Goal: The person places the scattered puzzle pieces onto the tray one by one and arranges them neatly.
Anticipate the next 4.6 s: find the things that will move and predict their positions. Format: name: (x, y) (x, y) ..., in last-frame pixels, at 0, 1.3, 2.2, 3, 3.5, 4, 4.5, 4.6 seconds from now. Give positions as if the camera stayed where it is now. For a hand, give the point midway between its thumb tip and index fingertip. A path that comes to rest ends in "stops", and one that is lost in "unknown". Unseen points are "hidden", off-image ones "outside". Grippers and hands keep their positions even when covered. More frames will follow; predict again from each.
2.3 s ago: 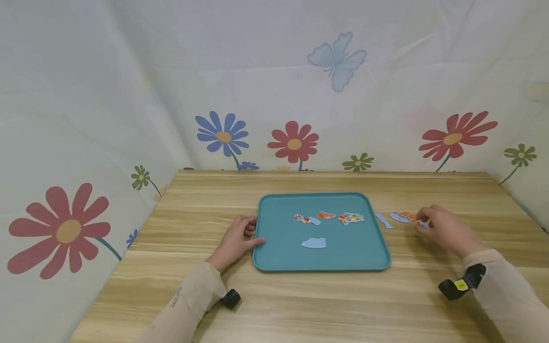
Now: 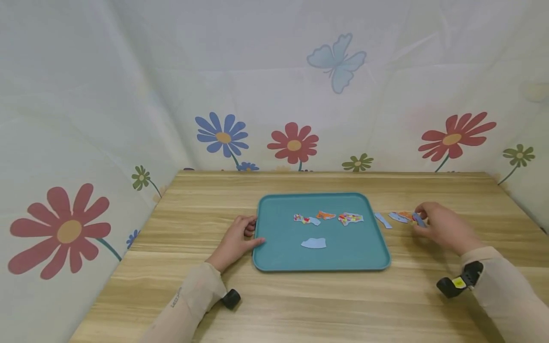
blue puzzle piece with pink and yellow pattern: (419, 220) (360, 225) (339, 233) (334, 236) stops
right hand: (404, 220) (350, 225) (329, 233) (324, 236) (325, 233) (338, 221) (356, 210) (360, 209)

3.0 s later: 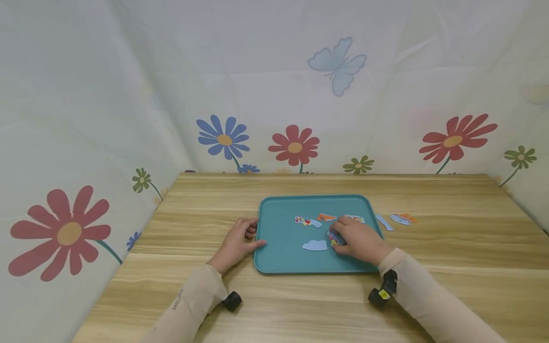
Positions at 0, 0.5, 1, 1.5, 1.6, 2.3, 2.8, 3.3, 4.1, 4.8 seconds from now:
narrow light blue puzzle strip: (384, 222) (384, 222) (384, 222) (384, 222) (384, 222) (384, 222) (382, 221) (382, 221) (387, 219) (376, 212)
right hand: (325, 238) (326, 235) (339, 223) (357, 212) (361, 210) (373, 215) (372, 216) (373, 218) (375, 215) (366, 210)

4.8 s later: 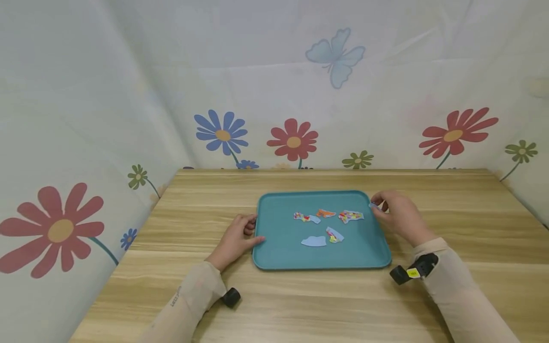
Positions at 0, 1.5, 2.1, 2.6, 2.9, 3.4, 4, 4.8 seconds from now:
narrow light blue puzzle strip: (374, 207) (348, 232) (350, 233) (354, 235) stops
right hand: (364, 205) (338, 229) (339, 229) (345, 222) (350, 217) (357, 211) (370, 207) (382, 208)

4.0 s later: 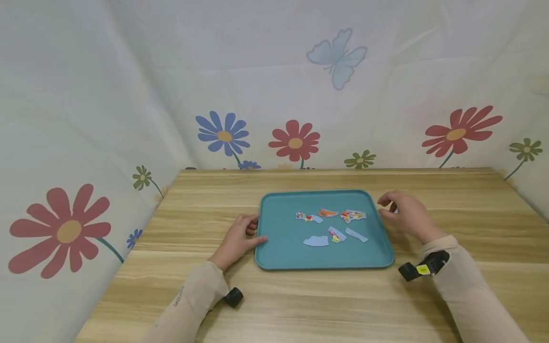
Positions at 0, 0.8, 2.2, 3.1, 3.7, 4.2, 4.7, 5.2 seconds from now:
curved light blue puzzle piece: hidden hidden (398, 213) (399, 215) (400, 213) (400, 209) (390, 205) (375, 210)
right hand: (372, 207) (384, 208) (389, 213) (389, 214) (390, 213) (388, 210) (379, 206) (365, 211)

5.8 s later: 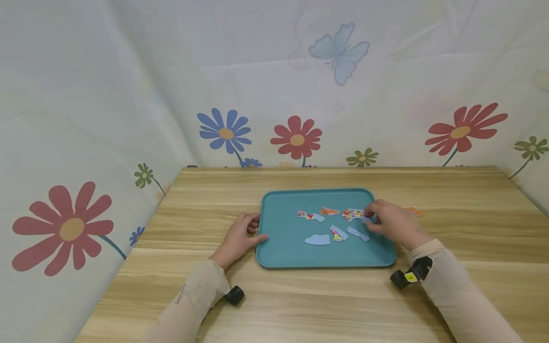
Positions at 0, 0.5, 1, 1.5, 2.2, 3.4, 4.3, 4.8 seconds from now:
right hand: (358, 220) (356, 225) (362, 216) (376, 205) (396, 204) (405, 214) (405, 211) (401, 208)

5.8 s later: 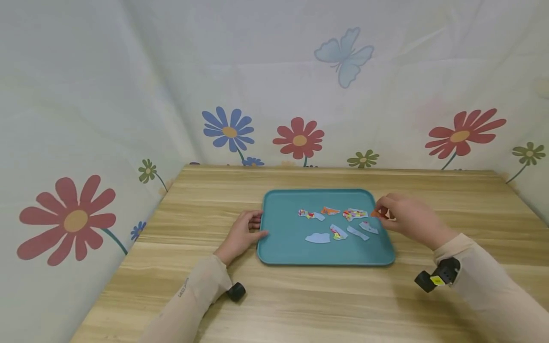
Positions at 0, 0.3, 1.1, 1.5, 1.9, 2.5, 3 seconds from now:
orange puzzle piece: (377, 214) (367, 224) (352, 243) (351, 247) (351, 247) (351, 247) hidden
right hand: (369, 217) (360, 226) (348, 243) stops

